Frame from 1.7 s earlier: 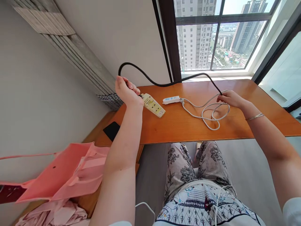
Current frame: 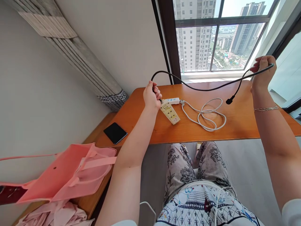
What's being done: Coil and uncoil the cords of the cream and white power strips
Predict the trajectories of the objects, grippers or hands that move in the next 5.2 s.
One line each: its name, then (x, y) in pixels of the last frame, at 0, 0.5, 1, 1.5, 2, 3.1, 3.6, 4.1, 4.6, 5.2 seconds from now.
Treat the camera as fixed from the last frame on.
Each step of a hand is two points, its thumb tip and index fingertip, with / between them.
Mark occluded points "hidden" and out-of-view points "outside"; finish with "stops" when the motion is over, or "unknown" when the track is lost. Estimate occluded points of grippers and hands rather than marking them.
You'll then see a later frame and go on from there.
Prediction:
cream power strip with black cord: (170, 112) (172, 113) (177, 115) (180, 117) (179, 111) (185, 119) (183, 120) (185, 120) (186, 119) (181, 110)
left hand: (152, 75)/(154, 85) (160, 76)/(161, 84) (176, 81)/(175, 90) (163, 75)/(166, 85) (168, 76)/(170, 87) (192, 91)/(190, 100) (189, 94)/(187, 102) (192, 93)/(189, 102) (169, 85)/(171, 96) (158, 80)/(165, 93)
right hand: (261, 61)/(250, 60) (236, 86)/(234, 84) (193, 106)/(192, 86) (190, 108)/(187, 102) (197, 114)/(190, 109) (187, 100)/(192, 89) (193, 94)/(192, 90) (200, 89)/(196, 86) (203, 97)/(200, 86) (205, 103)/(201, 99)

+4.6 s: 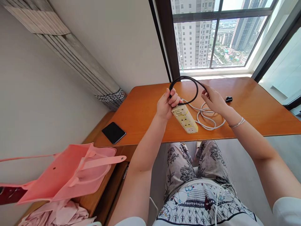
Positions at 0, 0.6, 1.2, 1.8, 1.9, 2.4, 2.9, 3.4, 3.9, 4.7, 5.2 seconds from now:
cream power strip with black cord: (185, 119) (179, 109) (184, 114) (190, 122) (189, 122) (189, 124) (187, 117) (187, 113) (186, 113) (187, 117) (195, 106)
left hand: (166, 83)/(169, 95) (155, 78)/(163, 91) (176, 85)/(176, 96) (186, 89)/(185, 104) (183, 87)/(184, 103) (176, 87)/(177, 103) (164, 84)/(171, 98) (169, 88)/(176, 100) (174, 94)/(181, 106) (153, 103)/(164, 114) (156, 96)/(166, 107)
right hand: (202, 95)/(199, 84) (205, 102)/(200, 98) (188, 108)/(187, 115) (187, 90)/(185, 90) (188, 89)/(188, 90) (197, 92)/(192, 97) (192, 115)/(193, 97) (194, 110)/(193, 99) (192, 112)/(193, 106) (181, 121)/(183, 124) (182, 112)/(184, 107)

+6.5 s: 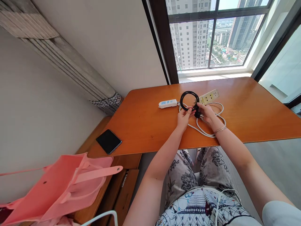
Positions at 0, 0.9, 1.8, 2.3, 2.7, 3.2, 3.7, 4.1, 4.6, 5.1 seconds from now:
cream power strip with black cord: (208, 97) (200, 95) (190, 98) (186, 99) (177, 99) (173, 101) (176, 100) (177, 101) (179, 101) (180, 100)
left hand: (193, 107)/(191, 108) (179, 101)/(183, 107) (191, 109)/(190, 112) (191, 108)/(188, 107) (188, 105)/(184, 105) (184, 103)/(180, 106) (186, 105)/(183, 106) (187, 106)/(183, 107) (189, 108)/(185, 108) (190, 111)/(185, 105)
right hand: (194, 103)/(197, 103) (193, 114)/(194, 99) (193, 118)/(190, 105) (193, 117)/(188, 104) (192, 112)/(189, 105) (191, 113)/(189, 112) (191, 114)/(191, 107) (191, 111)/(190, 107) (191, 110)/(191, 104) (190, 117)/(189, 110)

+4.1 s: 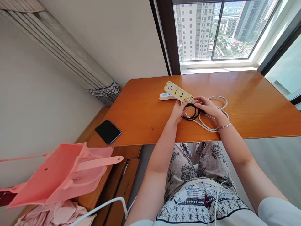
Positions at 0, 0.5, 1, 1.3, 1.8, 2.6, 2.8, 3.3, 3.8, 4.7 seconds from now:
cream power strip with black cord: (179, 93) (181, 94) (182, 92) (182, 92) (187, 87) (189, 122) (190, 122) (191, 122) (195, 117) (193, 112)
left hand: (189, 99)/(185, 100) (191, 101)/(187, 101) (193, 104)/(187, 98) (193, 103)/(187, 98) (192, 100)/(189, 104) (188, 98)/(186, 104) (189, 98)/(186, 103) (186, 98)/(184, 102) (179, 95)/(180, 100) unknown
right hand: (194, 105)/(193, 100) (194, 103)/(194, 97) (192, 110)/(191, 103) (191, 103)/(191, 102) (195, 99)/(194, 98) (197, 114)/(189, 109) (194, 112)/(188, 101) (195, 112)/(193, 108) (195, 106)/(195, 106) (193, 99)/(194, 98)

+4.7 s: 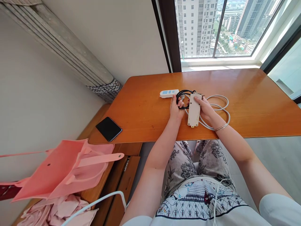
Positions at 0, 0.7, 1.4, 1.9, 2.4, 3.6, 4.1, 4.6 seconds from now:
cream power strip with black cord: (194, 110) (204, 112) (196, 106) (219, 85) hidden (242, 81) (246, 81) (246, 81)
right hand: (194, 96)/(195, 96) (193, 102)/(194, 100) (193, 102)/(191, 101) (220, 81)/(219, 84) unknown

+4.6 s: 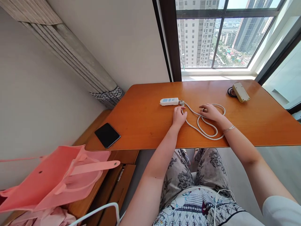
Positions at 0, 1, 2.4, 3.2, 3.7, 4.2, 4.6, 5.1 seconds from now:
white power strip with white cord: (169, 101) (169, 101) (170, 101) (170, 102) (183, 106) (186, 105) (187, 104) (188, 97)
left hand: (185, 113)/(186, 109) (181, 108)/(177, 103) (166, 101)/(172, 99) (130, 91)/(141, 100) (82, 101)/(100, 104) (93, 102)/(107, 105) (93, 108)/(103, 110) (120, 101)/(125, 105)
right hand: (199, 112)/(199, 108) (194, 114)/(192, 113) (215, 112)/(218, 111) (223, 96)/(225, 96) (254, 100)/(255, 102) (247, 112)/(257, 114) (259, 104)/(257, 112) (280, 41)/(283, 30)

